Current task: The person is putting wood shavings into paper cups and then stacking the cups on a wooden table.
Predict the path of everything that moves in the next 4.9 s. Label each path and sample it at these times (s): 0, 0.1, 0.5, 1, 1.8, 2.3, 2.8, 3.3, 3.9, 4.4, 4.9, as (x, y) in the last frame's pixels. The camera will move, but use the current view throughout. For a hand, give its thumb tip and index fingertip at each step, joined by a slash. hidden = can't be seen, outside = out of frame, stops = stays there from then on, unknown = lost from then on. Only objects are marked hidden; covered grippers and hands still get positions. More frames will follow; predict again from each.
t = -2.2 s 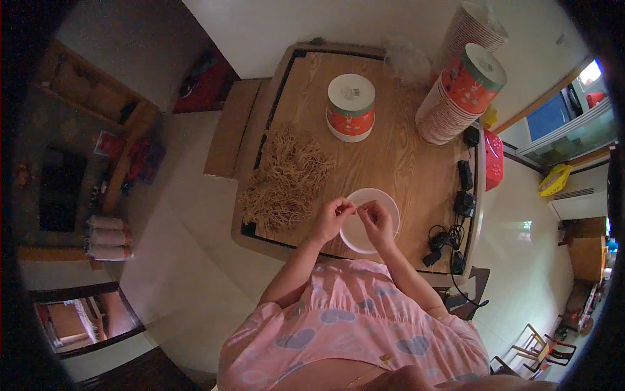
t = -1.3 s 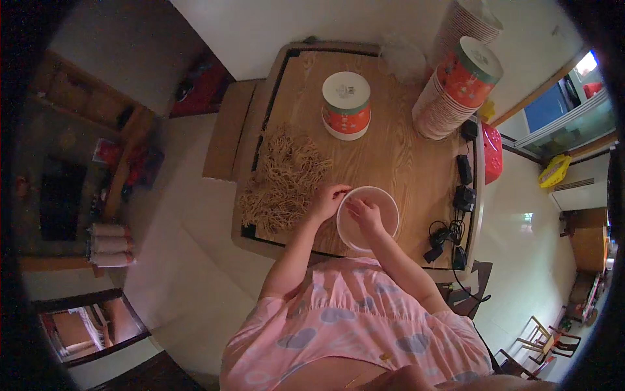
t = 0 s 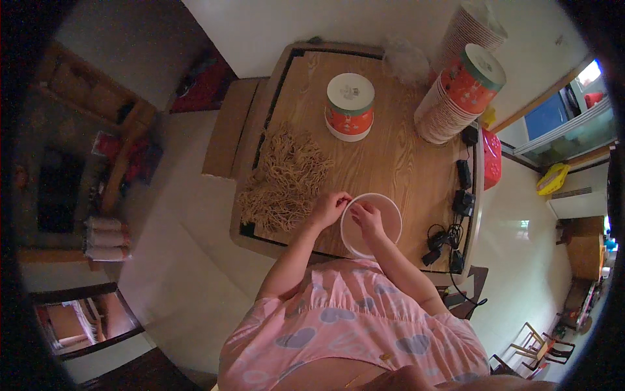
paper bucket cup with white interior: (371, 226) (372, 226) (372, 227) (374, 227) (378, 237) (377, 241) (375, 242) (374, 244) (371, 241) stops
piece of tan twine: (350, 204) (349, 204) (350, 205) (351, 208) (336, 234) (355, 213) (359, 210) (353, 211) (356, 219) (355, 203) (361, 196)
left hand: (345, 202)/(349, 198) (345, 203)/(349, 199) (345, 205)/(350, 200) (347, 208)/(351, 202) (354, 212)/(357, 212) (358, 207)/(360, 204) (359, 212)/(356, 210) (347, 213)/(345, 211) (347, 224)/(342, 221) (334, 178)/(334, 174) (357, 197)/(358, 196)
right hand: (355, 205)/(353, 206) (355, 205)/(354, 206) (356, 206)/(354, 207) (356, 208)/(354, 210) (336, 224)/(335, 220) (355, 208)/(367, 207) (360, 210)/(365, 210) (360, 212)/(364, 212) (364, 207)/(366, 208) (369, 204)/(366, 193) (365, 200)/(366, 195)

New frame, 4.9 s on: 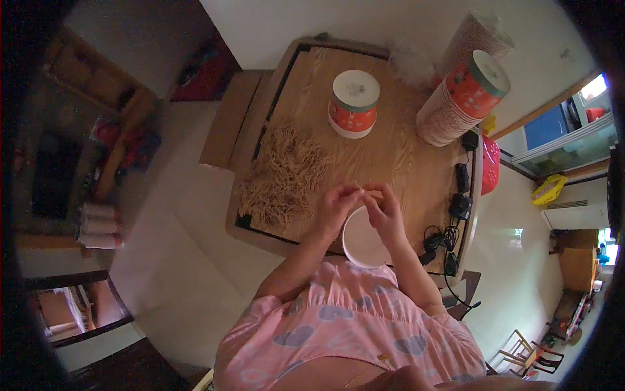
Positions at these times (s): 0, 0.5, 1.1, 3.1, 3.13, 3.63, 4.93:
piece of tan twine: (362, 192) (363, 203) (363, 203) (360, 213) (360, 213) (348, 221) (363, 202)
left hand: (358, 193)/(359, 192) (359, 204)/(360, 202) (357, 201)/(358, 201) (353, 212)/(357, 208) (353, 212)/(357, 209) (358, 208)/(358, 208) (366, 204)/(364, 200)
right hand: (366, 196)/(367, 192) (364, 211)/(363, 212) (364, 208)/(363, 207) (361, 216)/(362, 216) (361, 216)/(362, 217) (329, 252)/(325, 238) (366, 201)/(370, 201)

